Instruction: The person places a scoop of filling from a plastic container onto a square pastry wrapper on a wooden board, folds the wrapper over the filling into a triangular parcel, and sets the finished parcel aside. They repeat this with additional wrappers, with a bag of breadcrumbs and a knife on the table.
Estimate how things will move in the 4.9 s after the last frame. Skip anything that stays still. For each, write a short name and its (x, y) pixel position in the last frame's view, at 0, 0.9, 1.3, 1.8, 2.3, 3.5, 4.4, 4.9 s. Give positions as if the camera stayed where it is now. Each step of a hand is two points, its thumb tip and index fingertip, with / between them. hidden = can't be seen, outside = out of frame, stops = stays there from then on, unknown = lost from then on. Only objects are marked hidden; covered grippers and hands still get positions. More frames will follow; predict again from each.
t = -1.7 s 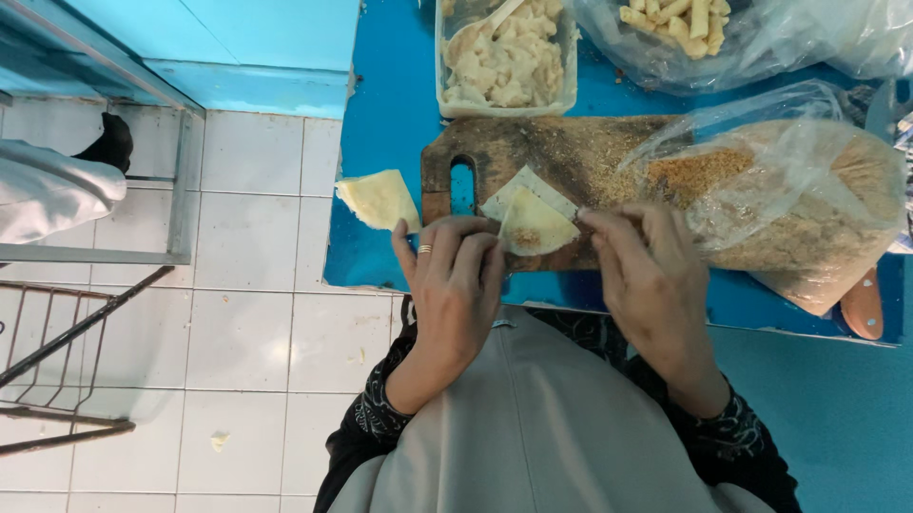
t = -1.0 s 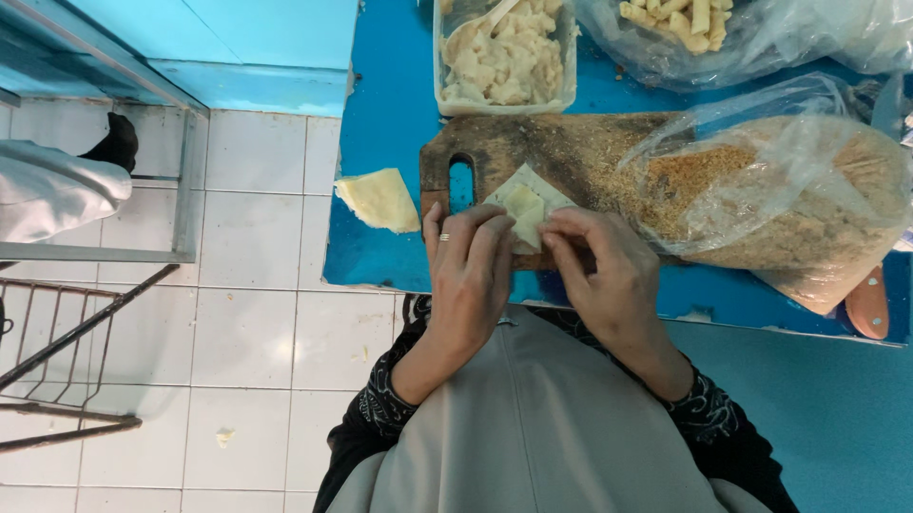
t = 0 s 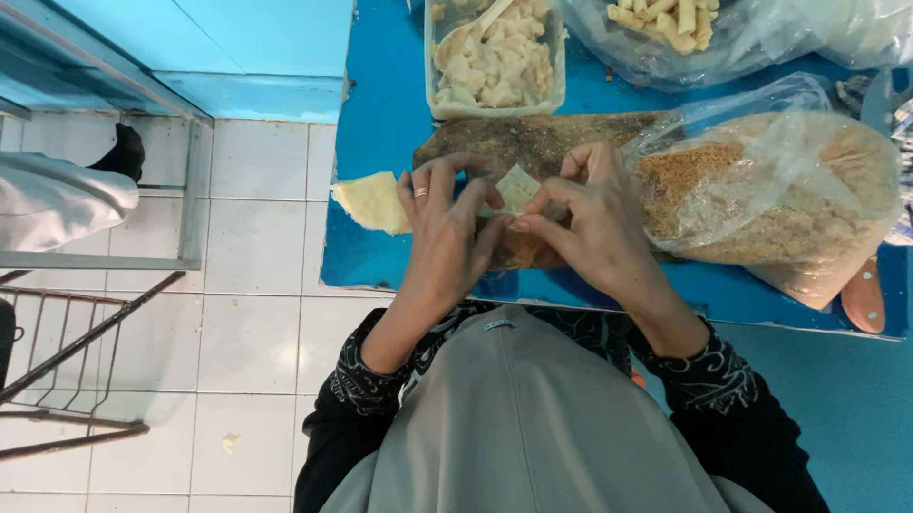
filled pastry wrapper: (511, 214) (514, 215) (514, 213) (508, 196) (528, 172) hidden hidden hidden
left hand: (504, 219)/(495, 205) (506, 211)/(499, 201) (503, 218)/(502, 206) (503, 219)/(505, 167) (504, 213)/(503, 170) (473, 212)/(469, 195) (476, 214)/(471, 203) (368, 199)/(356, 203)
right hand: (519, 227)/(537, 207) (523, 221)/(524, 209) (519, 213)/(528, 203) (523, 188)/(535, 176) (533, 164)/(559, 138) (681, 162)/(681, 148) (665, 180)/(676, 173) (658, 196)/(635, 152)

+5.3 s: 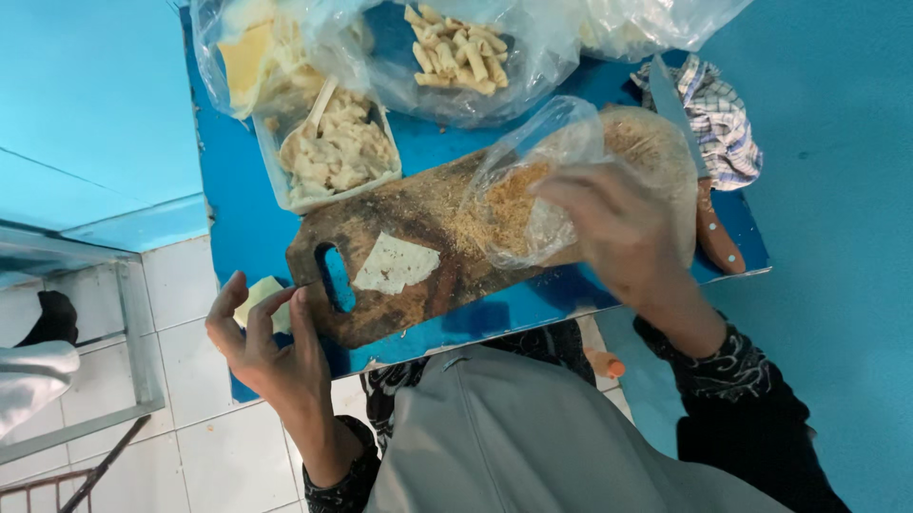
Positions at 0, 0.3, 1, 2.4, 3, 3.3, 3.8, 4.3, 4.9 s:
stack of pale yellow pastry wrappers: (265, 302) (266, 304) (283, 299) (290, 294) (393, 275) (448, 265) (420, 291) (437, 286) (322, 296)
single thin pastry wrapper: hidden hidden hidden hidden hidden hidden hidden (459, 275) (497, 255)
left hand: (302, 291)/(291, 292) (304, 290)/(292, 291) (352, 282)/(333, 280) (284, 303)/(284, 310) (398, 304)/(400, 293) (416, 302)/(410, 285) (410, 301)/(399, 295) (444, 310)/(415, 269) (301, 317)/(294, 302)
right hand: (563, 210)/(550, 190) (553, 223)/(517, 200) (540, 142)/(507, 132) (512, 266)/(509, 251) (425, 311)/(424, 249) (471, 252)/(467, 218) (457, 289)/(454, 289) (480, 276)/(484, 248) (513, 247)/(515, 198)

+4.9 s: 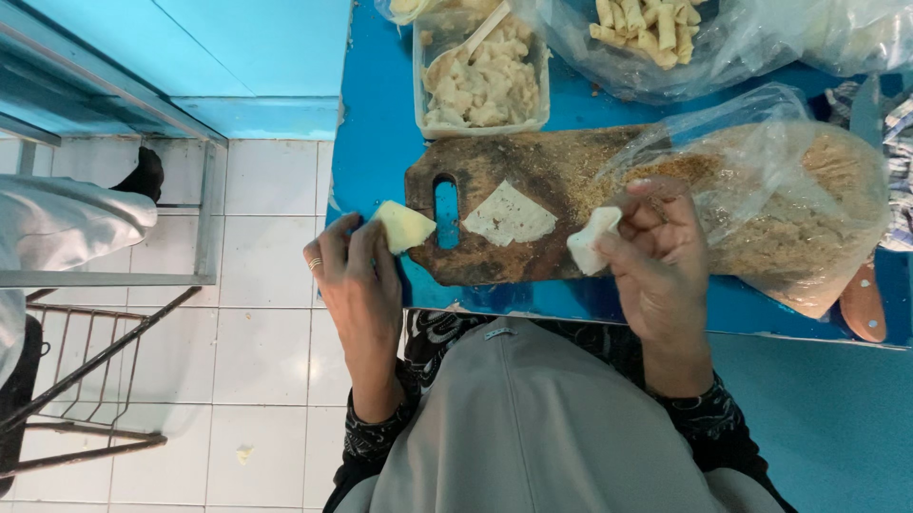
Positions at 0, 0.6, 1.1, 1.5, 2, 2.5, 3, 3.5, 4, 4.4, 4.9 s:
single thin pastry wrapper: (592, 239) (520, 233) (514, 245) (512, 245) (527, 247) (528, 246) (530, 246) (525, 253) (528, 246) (524, 246) (513, 247)
left hand: (377, 239)/(376, 222) (449, 241)/(446, 217) (506, 273)/(500, 259) (487, 266)/(487, 242) (497, 270)/(510, 237) (496, 272)/(508, 238) (497, 270)/(511, 237) (502, 274)/(513, 242) (498, 271)/(511, 238) (493, 268)/(505, 231) (471, 262)/(460, 249)
right hand: (613, 236)/(633, 187) (489, 260)/(492, 231) (543, 243)/(540, 221) (537, 247)/(542, 218) (569, 118)/(555, 113) (568, 127)/(547, 117) (596, 103)/(549, 117) (537, 260)/(512, 211) (548, 214)/(504, 178) (663, 168)/(638, 111) (657, 205)/(648, 183)

